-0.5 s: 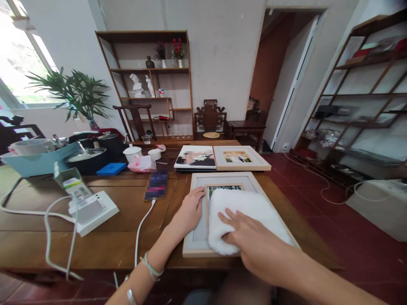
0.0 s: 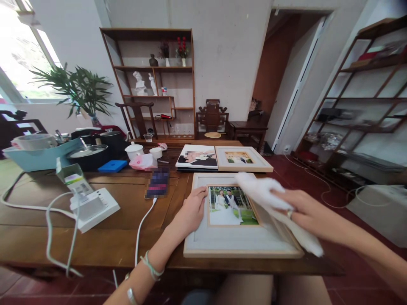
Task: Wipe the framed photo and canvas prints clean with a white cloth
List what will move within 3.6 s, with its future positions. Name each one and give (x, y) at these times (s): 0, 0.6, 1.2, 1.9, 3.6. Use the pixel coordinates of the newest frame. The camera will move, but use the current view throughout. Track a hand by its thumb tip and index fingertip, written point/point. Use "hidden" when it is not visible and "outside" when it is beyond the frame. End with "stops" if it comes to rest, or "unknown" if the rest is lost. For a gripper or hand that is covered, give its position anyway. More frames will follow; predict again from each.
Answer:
white fluffy cloth: (270, 199) (245, 176) (253, 231) (224, 195) (265, 208)
wood-framed garden wedding photo: (233, 207) (234, 207) (231, 207) (233, 206) (241, 133)
left hand: (204, 199)/(210, 194) (205, 199)/(212, 193) (204, 198)/(211, 194) (197, 189)/(201, 178) unknown
right hand: (288, 210)/(272, 209) (247, 193)/(230, 188) (267, 269)/(234, 257) (224, 224)/(206, 221) (273, 135)/(268, 142)

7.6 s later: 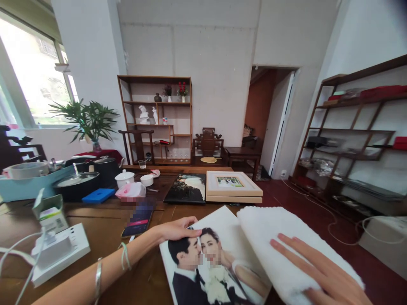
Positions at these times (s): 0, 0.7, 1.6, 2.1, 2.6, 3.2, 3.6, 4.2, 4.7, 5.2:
white fluffy cloth: (293, 250) (243, 244) (239, 235) (246, 224) (244, 226) (245, 225) (246, 240) (235, 221) (258, 279) (233, 224)
white canvas print of wedding couple: (213, 263) (222, 258) (219, 257) (219, 257) (216, 257) stops
left hand: (203, 233)/(199, 232) (203, 240)/(204, 222) (193, 253)/(196, 232) (194, 253)/(194, 236) (191, 266)/(193, 249) (190, 266)/(192, 245) (185, 261)/(189, 241) (186, 262)/(191, 242) stops
right hand: (301, 279)/(282, 266) (251, 261)/(245, 271) (255, 262)/(234, 256) (238, 241)/(232, 239) (230, 241)/(229, 239) (229, 240)/(228, 234) (240, 273)/(229, 265) (228, 246)/(223, 242) outside (226, 245)/(222, 241)

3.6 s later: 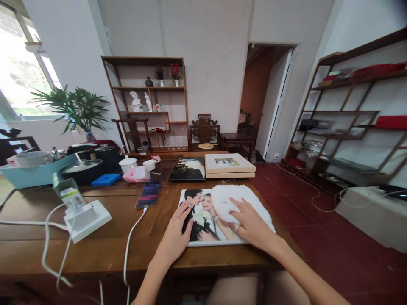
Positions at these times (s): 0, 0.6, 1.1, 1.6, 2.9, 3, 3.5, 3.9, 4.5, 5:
white fluffy cloth: (240, 206) (232, 193) (249, 229) (230, 195) (225, 211) (228, 220) (220, 200) (226, 229) (239, 210) (233, 225)
right hand: (235, 224)/(227, 221) (226, 207)/(222, 206) (246, 261)/(236, 256) (224, 206)/(221, 205) (222, 231)/(211, 227) (227, 247)/(212, 243) (209, 213)/(203, 211) (227, 261)/(208, 257) (230, 228)/(219, 223) (231, 250)/(225, 243)

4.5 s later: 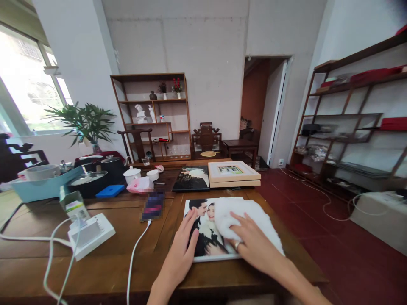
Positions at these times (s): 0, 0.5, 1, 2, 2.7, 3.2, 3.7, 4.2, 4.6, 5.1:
white fluffy cloth: (247, 222) (241, 238) (198, 201) (251, 223) (247, 204) (248, 237) (242, 215) (236, 219) (233, 218) (219, 225)
left hand: (197, 231)/(198, 212) (202, 235)/(204, 221) (202, 236)/(205, 223) (196, 230)/(199, 214) stops
right hand: (238, 242)/(226, 236) (241, 267)/(234, 260) (188, 210)/(191, 215) (248, 245)/(241, 238) (244, 217)/(233, 216) (248, 269)/(243, 265) (240, 235)/(229, 233) (228, 238)/(232, 242) (222, 236)/(223, 242) (218, 245)/(226, 247)

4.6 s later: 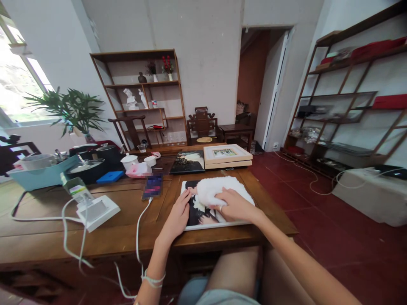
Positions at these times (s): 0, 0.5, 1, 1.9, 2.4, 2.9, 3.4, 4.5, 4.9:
white fluffy cloth: (223, 191) (210, 196) (220, 207) (217, 215) (215, 181) (217, 181) (235, 192) (227, 202) (230, 192)
left hand: (188, 203)/(194, 191) (188, 204)/(195, 192) (187, 204)/(194, 191) (190, 198)/(193, 189) (196, 205)/(200, 196) stops
right hand: (213, 205)/(214, 210) (209, 211)/(216, 214) (219, 226)/(212, 230) (215, 240)/(209, 243) (203, 184)/(205, 189) (209, 184)/(210, 188) (227, 204)/(228, 209) (225, 218)/(223, 219) (230, 207)/(221, 200)

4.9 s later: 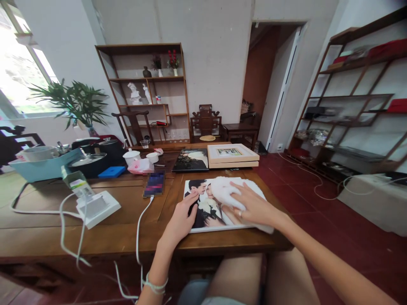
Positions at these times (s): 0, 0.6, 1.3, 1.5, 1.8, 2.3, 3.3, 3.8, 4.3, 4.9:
white fluffy cloth: (237, 194) (242, 211) (229, 179) (238, 201) (242, 215) (226, 182) (225, 184) (236, 218) (218, 179) (232, 180)
left hand: (197, 205)/(203, 196) (197, 205)/(203, 195) (197, 204)/(202, 195) (197, 204)/(201, 195) (197, 205)/(201, 195) (197, 205)/(202, 195) (194, 199)/(199, 188) (201, 204)/(206, 195) (201, 206)/(206, 197) (200, 207)/(205, 198)
right hand: (237, 210)/(226, 202) (267, 239)/(238, 236) (236, 192)/(219, 188) (255, 224)/(231, 219) (269, 245)/(241, 243) (227, 197)/(212, 194) (225, 199)/(210, 195) (264, 247)/(239, 252) (218, 188)/(210, 191) (238, 192)/(226, 191)

